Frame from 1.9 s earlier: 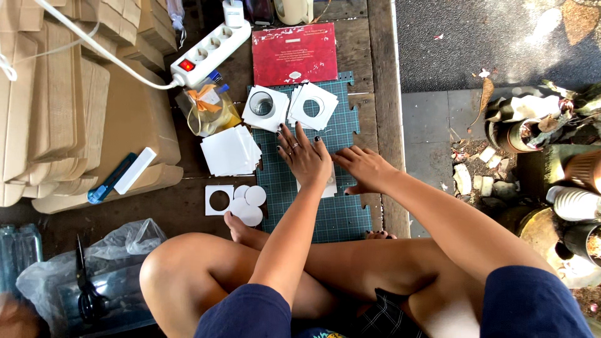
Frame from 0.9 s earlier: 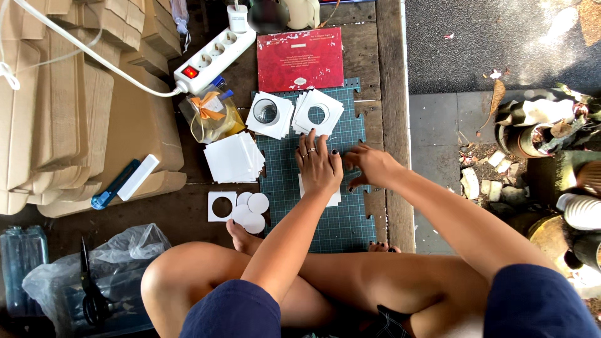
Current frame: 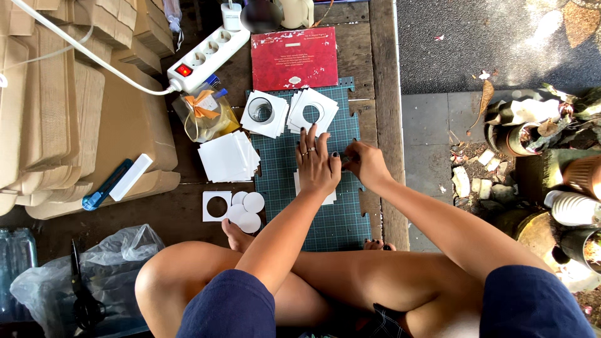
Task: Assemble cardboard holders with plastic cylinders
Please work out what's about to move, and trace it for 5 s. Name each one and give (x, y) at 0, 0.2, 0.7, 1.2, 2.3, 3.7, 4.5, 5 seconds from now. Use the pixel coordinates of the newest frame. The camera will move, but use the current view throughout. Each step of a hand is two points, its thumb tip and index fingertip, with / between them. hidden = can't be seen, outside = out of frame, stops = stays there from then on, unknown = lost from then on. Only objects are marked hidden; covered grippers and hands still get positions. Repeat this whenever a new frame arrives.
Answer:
left hand: (334, 156)/(327, 135) (335, 158)/(327, 133) (330, 154)/(318, 130) (333, 150)/(326, 150) (343, 156)/(338, 153) (338, 156)/(336, 151) (338, 155)/(335, 134) (337, 155)/(335, 133)
right hand: (344, 166)/(345, 154) (339, 163)/(345, 151) (323, 135)/(326, 135) (281, 146)/(285, 139) (290, 163)/(290, 159) (281, 204)/(283, 201) (303, 247)/(288, 241) (317, 237)/(309, 233)

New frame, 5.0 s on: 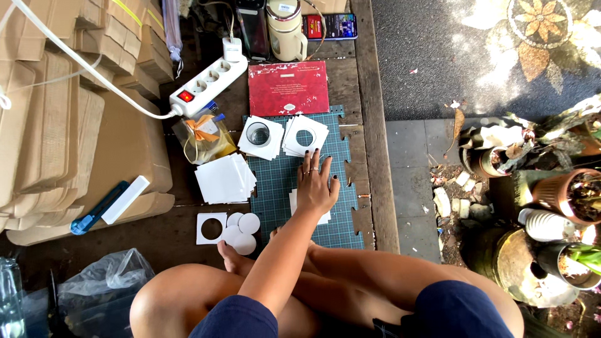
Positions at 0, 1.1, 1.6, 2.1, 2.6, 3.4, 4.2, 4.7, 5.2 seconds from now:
clear plastic circle cutter: hidden (323, 229) (334, 220) (338, 218) (342, 206) hidden hidden hidden hidden
left hand: (333, 180)/(330, 160) (335, 183)/(332, 161) (335, 183)/(332, 159) (336, 184)/(334, 160) (336, 186)/(335, 158) (338, 186)/(335, 163) (334, 183)/(326, 161) (338, 177)/(329, 181) (336, 177)/(330, 171)
right hand: (315, 261)/(306, 258) (343, 244)/(324, 244) (345, 233)/(341, 232) (341, 227)/(337, 216) (347, 209)/(344, 208) (336, 179)/(338, 176) (321, 162)/(322, 164) (305, 149)/(303, 147) (332, 163)/(325, 171)

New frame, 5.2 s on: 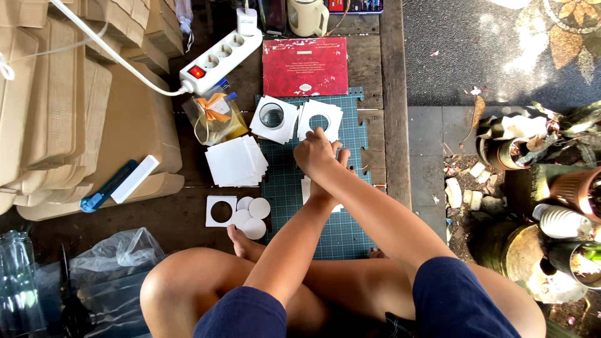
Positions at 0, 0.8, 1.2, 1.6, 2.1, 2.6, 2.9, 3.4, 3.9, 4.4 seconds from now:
clear plastic circle cutter: hidden hidden hidden hidden (322, 195) (316, 211) (330, 187) (347, 184) (356, 171) (355, 171)
left hand: (352, 166)/(346, 160) (348, 173)/(347, 159) (347, 171)/(346, 159) (346, 166)/(343, 156) (310, 162)/(311, 146) (301, 185)/(300, 176) (313, 198)/(305, 177) (313, 195)/(306, 173) (316, 192)/(319, 178) (316, 187)/(317, 172)
right hand: (349, 151)/(340, 159) (285, 210)/(284, 202) (282, 213)/(284, 208) (350, 154)/(344, 147) (329, 202)/(322, 186) (328, 201)/(318, 190) (345, 181)/(334, 170) (368, 178)/(355, 160) (379, 166)/(369, 147) (374, 166)/(366, 146)

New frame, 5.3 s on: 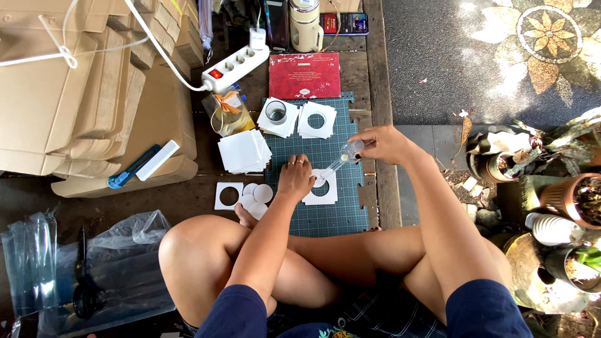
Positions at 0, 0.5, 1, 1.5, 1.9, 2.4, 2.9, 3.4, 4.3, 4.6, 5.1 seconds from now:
clear plastic circle cutter: (344, 158) (344, 158) (344, 163) (339, 169) (336, 172) (339, 171) (338, 175) (337, 178) (327, 190) (327, 189) (354, 175)
white cardboard squares with round hole: (320, 188) (322, 191) (320, 182) (316, 123) stops
white cardboard disc: (317, 178) (317, 178) (317, 178) (317, 178) (317, 178) (316, 179) (284, 189) (266, 194) stops
bunch of plain white cardboard squares: (241, 152) (241, 152) (241, 152) (241, 152) (241, 152) (241, 152) (241, 152) (244, 151) (252, 150) (259, 153) (334, 186)
left hand: (314, 177)/(308, 169) (314, 180)/(311, 167) (310, 175)/(310, 169) (303, 134)/(300, 125) (299, 126)/(298, 118) (313, 191)/(321, 169) (279, 187)/(273, 182) (240, 166)/(222, 149) (248, 172)/(234, 137) (263, 181)/(241, 142) (324, 205)/(323, 170)
right hand: (362, 154)/(349, 139) (362, 153)/(350, 138) (359, 158)/(348, 144) (353, 163)/(340, 150) (348, 166)/(336, 155) (352, 163)/(340, 152) (350, 169)/(340, 157) (347, 173)/(337, 159) (337, 184)/(324, 176) (339, 181)/(326, 173) (367, 168)/(354, 158)

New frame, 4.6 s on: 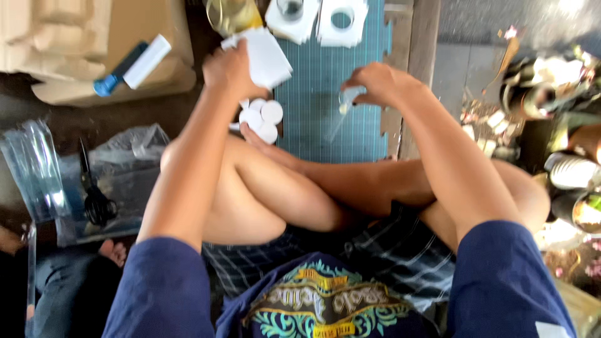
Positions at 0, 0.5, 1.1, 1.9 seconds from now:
clear plastic circle cutter: (343, 109) (377, 94) (334, 121) (334, 132)
bunch of plain white cardboard squares: (264, 59) (351, 106) stops
left hand: (269, 96)/(243, 43) (336, 129)/(339, 86) (361, 278)/(364, 245) (355, 243)/(371, 224)
right hand: (358, 100)/(343, 89) (394, 85)/(380, 72) (345, 111)/(328, 102) (345, 122)/(331, 114)

